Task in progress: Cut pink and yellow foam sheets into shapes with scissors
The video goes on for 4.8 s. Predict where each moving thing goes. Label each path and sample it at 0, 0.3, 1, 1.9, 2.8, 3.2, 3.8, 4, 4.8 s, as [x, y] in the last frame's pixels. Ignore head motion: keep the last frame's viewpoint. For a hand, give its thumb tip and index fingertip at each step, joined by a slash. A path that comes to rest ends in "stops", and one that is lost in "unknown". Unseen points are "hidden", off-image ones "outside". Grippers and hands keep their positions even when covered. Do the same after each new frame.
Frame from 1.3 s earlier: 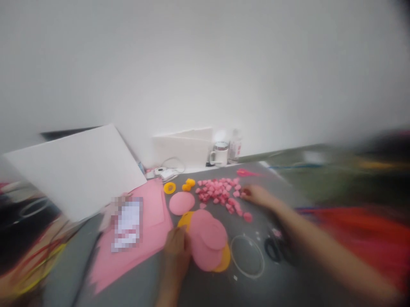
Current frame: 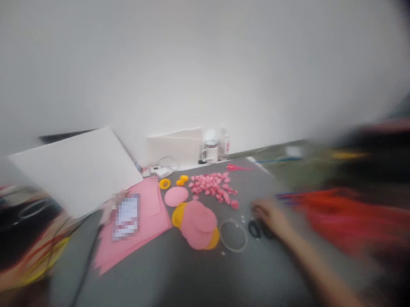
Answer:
black-handled scissors: [261, 227] [260, 225] [259, 213] stops
right hand: [258, 210]/[252, 206] [257, 218]/[255, 213] [258, 207]/[253, 203] [254, 206]/[254, 206] [258, 205]/[256, 206] [256, 205]/[256, 206] [243, 219]/[240, 219] [238, 212]/[236, 211] [182, 184]/[179, 185]

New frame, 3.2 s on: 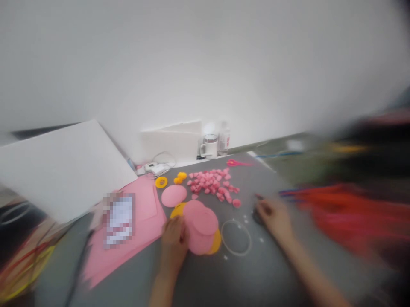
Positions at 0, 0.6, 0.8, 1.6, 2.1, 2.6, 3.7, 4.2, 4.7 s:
round yellow foam flower piece: [161, 182] [161, 182] [161, 182] [161, 182] [161, 182] [161, 182] [191, 209] stops
left hand: [184, 228]/[186, 219] [179, 225]/[182, 215] [172, 213]/[175, 202] [173, 201]/[176, 196] [170, 200]/[171, 194] [163, 200]/[163, 193] [191, 209]/[189, 203] [188, 205]/[186, 202] [191, 206]/[182, 198]
right hand: [259, 205]/[259, 206] [246, 221]/[243, 221] [241, 213]/[238, 212] [179, 183]/[176, 184] [176, 181]/[174, 183] [175, 184]/[172, 185] [199, 203]/[192, 200] [201, 206]/[199, 196] [201, 206]/[197, 201]

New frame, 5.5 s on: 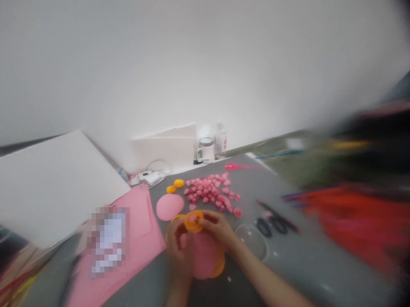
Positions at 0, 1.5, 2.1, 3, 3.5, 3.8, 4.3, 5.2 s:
left hand: [189, 230]/[183, 221] [185, 231]/[185, 230] [185, 232]/[184, 229] [187, 232]/[187, 226] [187, 233]/[189, 227] [187, 233]/[189, 229] [187, 232]/[187, 229] [186, 233]/[188, 233]
right hand: [199, 221]/[194, 215] [194, 231]/[189, 222] [193, 237]/[189, 224] [196, 229]/[188, 225] [196, 228]/[188, 223] [196, 226]/[194, 226] [196, 226]/[190, 225] [195, 230]/[189, 221]

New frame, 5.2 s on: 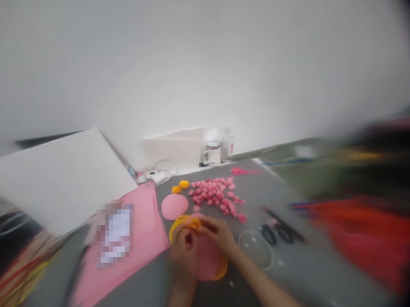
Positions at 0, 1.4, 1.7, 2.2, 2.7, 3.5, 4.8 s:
left hand: [190, 232]/[192, 232] [199, 238]/[201, 231] [196, 237]/[199, 232] [191, 232]/[192, 232] [191, 227]/[189, 222] [191, 226]/[192, 223] [193, 231]/[191, 224]
right hand: [199, 230]/[194, 221] [203, 225]/[197, 228] [203, 225]/[197, 230] [198, 232]/[194, 226] [202, 223]/[197, 222] [203, 220]/[197, 220] [205, 219]/[204, 219]

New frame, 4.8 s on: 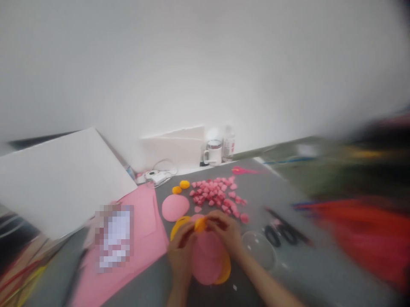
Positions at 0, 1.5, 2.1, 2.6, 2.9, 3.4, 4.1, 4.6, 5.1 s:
left hand: [195, 233]/[192, 226] [200, 232]/[197, 227] [203, 236]/[202, 226] [202, 235]/[199, 221] [205, 237]/[207, 226] [199, 232]/[197, 223] [204, 233]/[202, 225] [199, 231]/[196, 223] [201, 235]/[199, 221]
right hand: [208, 221]/[206, 220] [204, 226]/[201, 227] [206, 226]/[204, 229] [204, 226]/[202, 232] [206, 225]/[203, 231] [207, 230]/[202, 233] [206, 223]/[204, 231] [206, 232]/[198, 233] [207, 228]/[203, 231]

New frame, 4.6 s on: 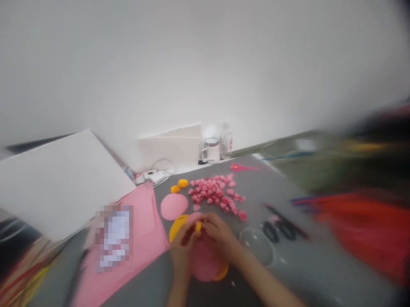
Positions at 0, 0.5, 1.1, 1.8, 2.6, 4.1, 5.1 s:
left hand: [197, 230]/[194, 222] [199, 233]/[196, 220] [203, 235]/[201, 227] [200, 232]/[198, 225] [197, 232]/[195, 223] [194, 228]/[193, 221] [192, 228]/[191, 221]
right hand: [203, 231]/[195, 232] [204, 226]/[200, 230] [205, 223]/[207, 232] [203, 225]/[203, 233] [204, 221]/[201, 220] [202, 224]/[195, 220] [200, 227]/[194, 222]

